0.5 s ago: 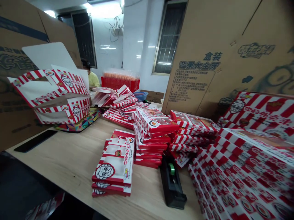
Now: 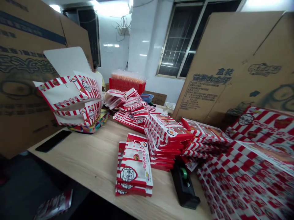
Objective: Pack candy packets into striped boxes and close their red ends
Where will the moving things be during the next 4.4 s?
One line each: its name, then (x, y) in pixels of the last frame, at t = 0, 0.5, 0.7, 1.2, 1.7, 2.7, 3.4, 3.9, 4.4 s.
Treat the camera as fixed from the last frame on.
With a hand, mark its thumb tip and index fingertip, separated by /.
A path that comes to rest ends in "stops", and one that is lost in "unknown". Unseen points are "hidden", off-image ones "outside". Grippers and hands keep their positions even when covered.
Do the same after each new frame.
bunch of clear candy packets: hidden (100, 150) (96, 151) (104, 151) (102, 153) (105, 155) (110, 156) (106, 154) (105, 152)
red-and-white striped window box: (135, 163) (135, 163) (135, 163) (135, 163) (135, 161) hidden hidden (131, 170) hidden

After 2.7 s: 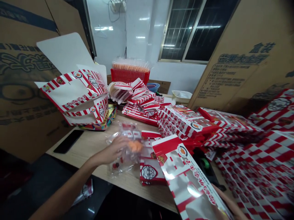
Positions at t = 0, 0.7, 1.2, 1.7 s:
left hand: (126, 149)/(129, 147) (126, 128)/(126, 128) (120, 136)/(120, 133) (130, 150)/(129, 144)

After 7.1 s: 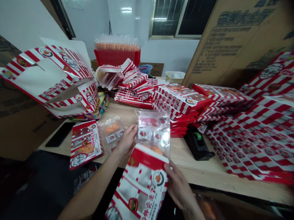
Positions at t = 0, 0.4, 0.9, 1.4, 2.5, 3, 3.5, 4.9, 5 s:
red-and-white striped window box: (139, 189) (149, 197) (144, 203) (147, 209) (142, 205) (97, 174) (78, 143) stops
red-and-white striped window box: hidden hidden hidden hidden (150, 142) (149, 141) (153, 158) (145, 160) (149, 159)
clear candy packet: (153, 134) (152, 143) (168, 138) (168, 154) (140, 208) (96, 174) hidden hidden hidden
clear candy packet: hidden hidden hidden hidden (116, 138) (116, 138) (115, 136) (184, 160) (203, 158)
left hand: (140, 126)/(139, 128) (141, 140)/(141, 143) (138, 161)/(137, 157) (137, 164)/(131, 171) (132, 164)/(124, 173) (85, 144)/(73, 137) (108, 130)/(111, 122) (144, 124)/(142, 122) (141, 122)/(140, 121)
right hand: (164, 162)/(159, 152) (163, 158)/(157, 156) (170, 150)/(171, 144) (169, 166)/(166, 158) (158, 187)/(152, 195) (159, 148)/(161, 141) (165, 172)/(167, 163) (181, 166)/(176, 161) (193, 166)/(189, 163)

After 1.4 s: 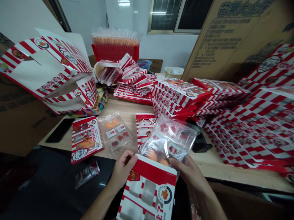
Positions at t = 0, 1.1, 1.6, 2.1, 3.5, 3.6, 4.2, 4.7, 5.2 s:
red-and-white striped window box: (148, 196) (144, 192) (99, 166) (79, 137) stops
red-and-white striped window box: hidden (151, 135) (149, 135) (153, 151) (146, 152) (149, 151) (152, 167) (153, 162) (165, 193)
clear candy packet: (168, 145) (141, 195) (98, 166) hidden hidden hidden hidden hidden hidden
clear candy packet: hidden (117, 130) (117, 130) (116, 131) (184, 151) (202, 149) (205, 147) (230, 157) (195, 146)
left hand: (138, 156)/(132, 162) (133, 155)/(126, 164) (86, 138)/(73, 131) (108, 125)/(111, 117) (144, 118)/(143, 117) (141, 117)/(140, 116) (146, 133)/(141, 126) (148, 139)/(148, 126) (155, 187)/(155, 158)
right hand: (169, 157)/(166, 150) (159, 175)/(153, 183) (159, 141)/(161, 135) (165, 163)/(167, 155) (180, 156)/(175, 152) (192, 155)/(188, 153) (198, 155)/(191, 147) (206, 156)/(206, 157) (197, 153)/(192, 152)

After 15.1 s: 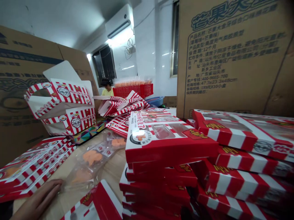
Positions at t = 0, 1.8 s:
bunch of clear candy packets: (94, 160) (90, 155)
left hand: (56, 187)/(61, 184) (69, 137)/(78, 136)

